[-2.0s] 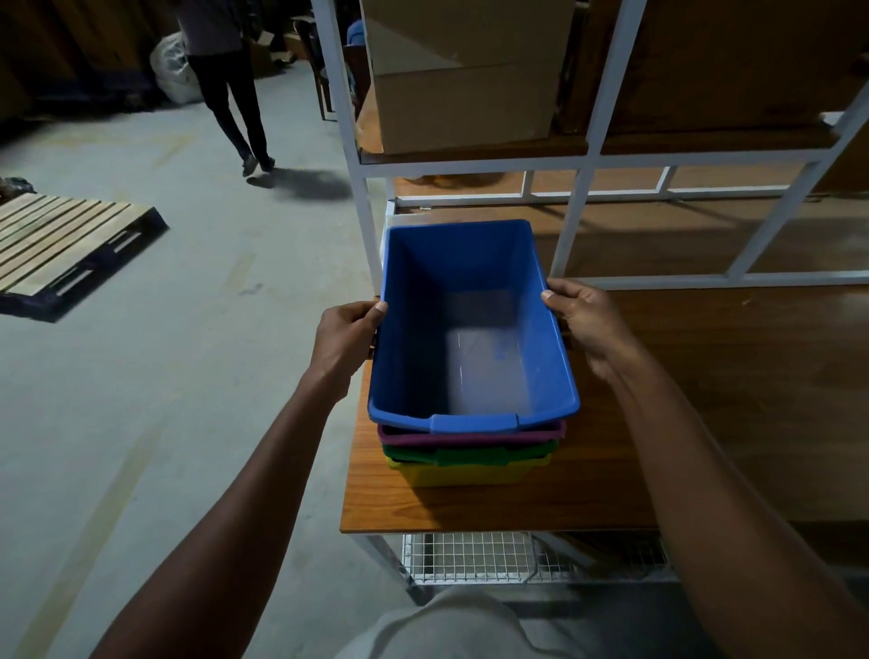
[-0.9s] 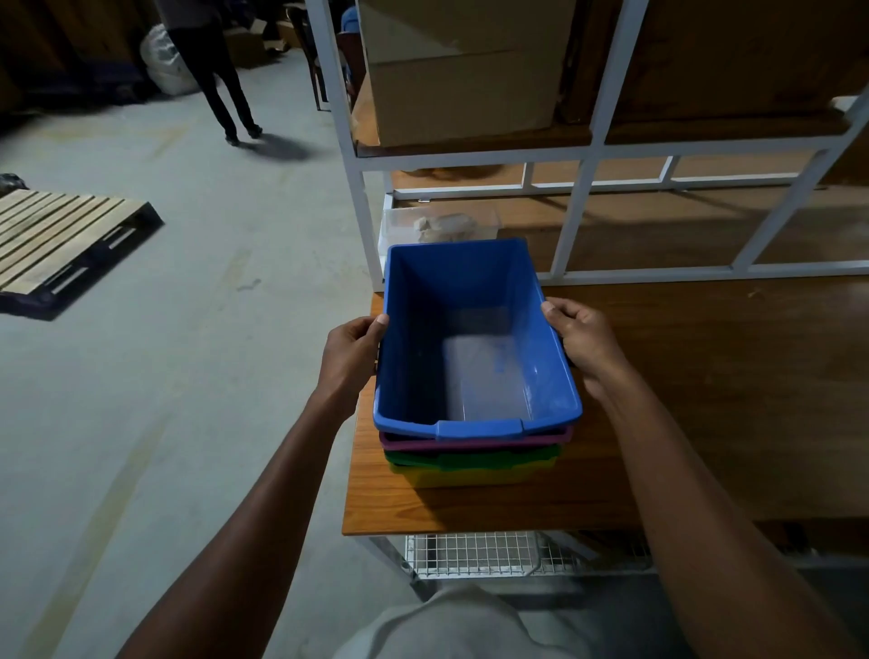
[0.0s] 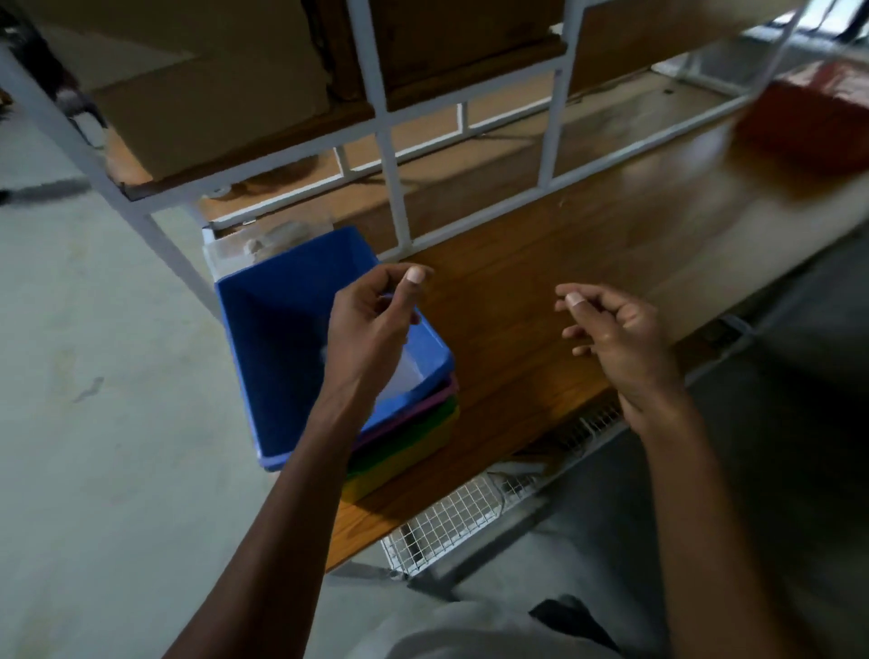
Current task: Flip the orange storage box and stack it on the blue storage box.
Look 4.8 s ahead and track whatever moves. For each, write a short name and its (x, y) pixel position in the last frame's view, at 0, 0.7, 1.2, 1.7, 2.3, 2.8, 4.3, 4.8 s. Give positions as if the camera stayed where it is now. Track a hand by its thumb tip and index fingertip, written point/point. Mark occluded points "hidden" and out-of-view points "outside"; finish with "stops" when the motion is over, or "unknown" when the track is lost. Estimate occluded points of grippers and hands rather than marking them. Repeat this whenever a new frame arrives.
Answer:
orange plastic storage box: (812, 114) (812, 114) (812, 114) (812, 114) (812, 114) (827, 122) (802, 117) (787, 119)
left hand: (413, 272)/(427, 277) (754, 316)/(764, 329) (859, 232)/outside outside outside (856, 95)/(836, 110) (865, 61)/(857, 65) (851, 67)/(821, 74)
right hand: (577, 295)/(562, 286) outside outside outside outside outside outside outside/(858, 77)

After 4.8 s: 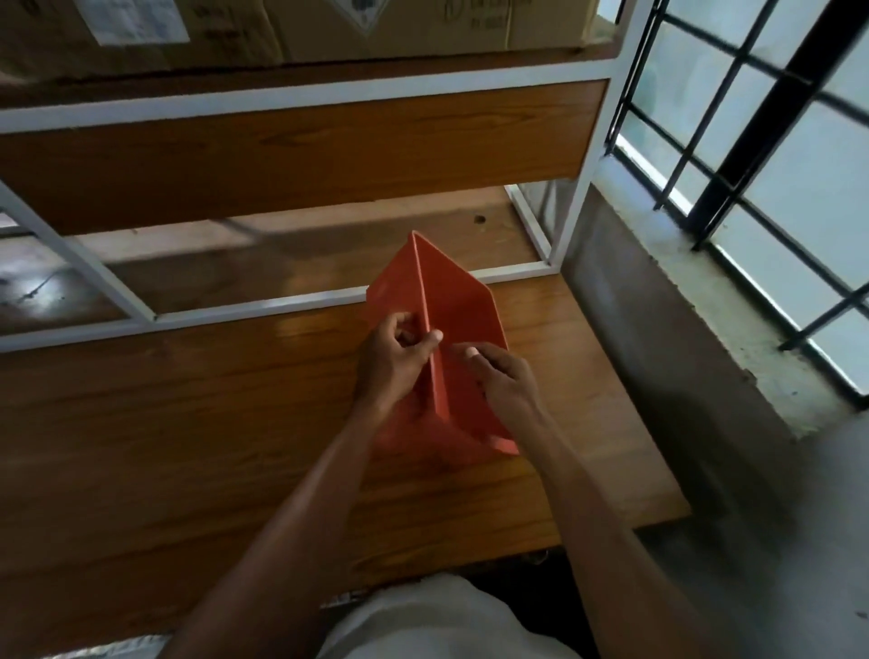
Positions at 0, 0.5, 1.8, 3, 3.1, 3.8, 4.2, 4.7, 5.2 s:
orange plastic storage box: (441, 347) (404, 373) (2, 652) outside outside outside outside outside outside
left hand: (438, 326)/(417, 315) (331, 361)/(335, 361) outside outside unknown
right hand: (473, 348)/(454, 345) (471, 351)/(457, 363) (36, 541)/(18, 566) outside outside outside outside outside outside

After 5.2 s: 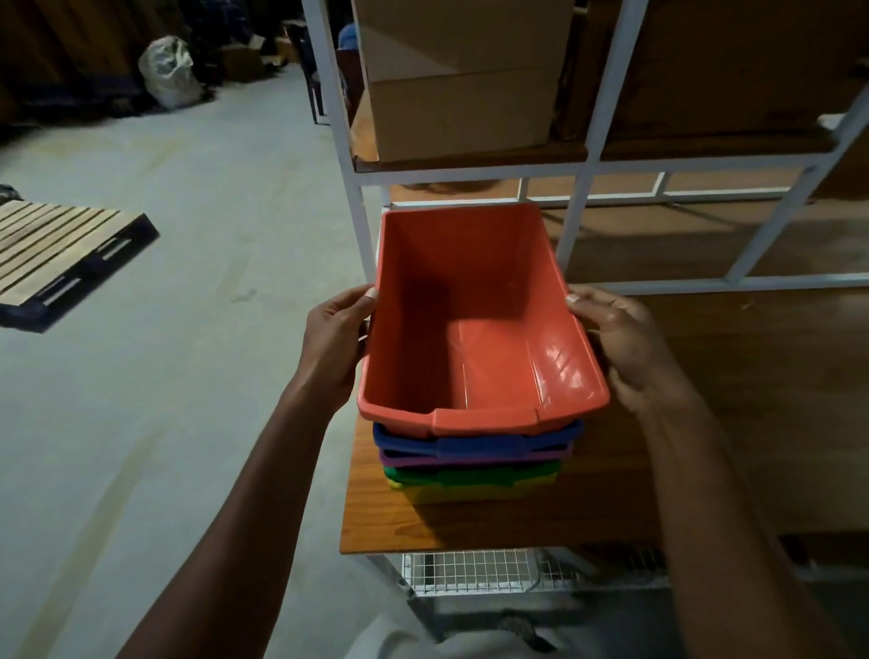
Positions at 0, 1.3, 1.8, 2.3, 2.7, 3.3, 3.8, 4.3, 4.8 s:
orange plastic storage box: (475, 323) (471, 342) (482, 283) (508, 292) (474, 204) (459, 268) (468, 305) (474, 330) (474, 333)
left hand: (370, 293)/(386, 287) (375, 313)/(387, 309) (404, 148)/(405, 114) (534, 138)/(534, 118) (393, 121)/(393, 135) (362, 191)/(366, 203) (357, 256)/(385, 267) (371, 296)/(387, 292) (369, 303)/(385, 299)
right hand: (570, 298)/(552, 295) (544, 325)/(542, 313) (577, 225)/(569, 215) (595, 125)/(572, 131) (720, 121)/(663, 146) (564, 218)/(550, 220) (563, 267)/(549, 264) (557, 305)/(539, 302) (557, 308)/(540, 305)

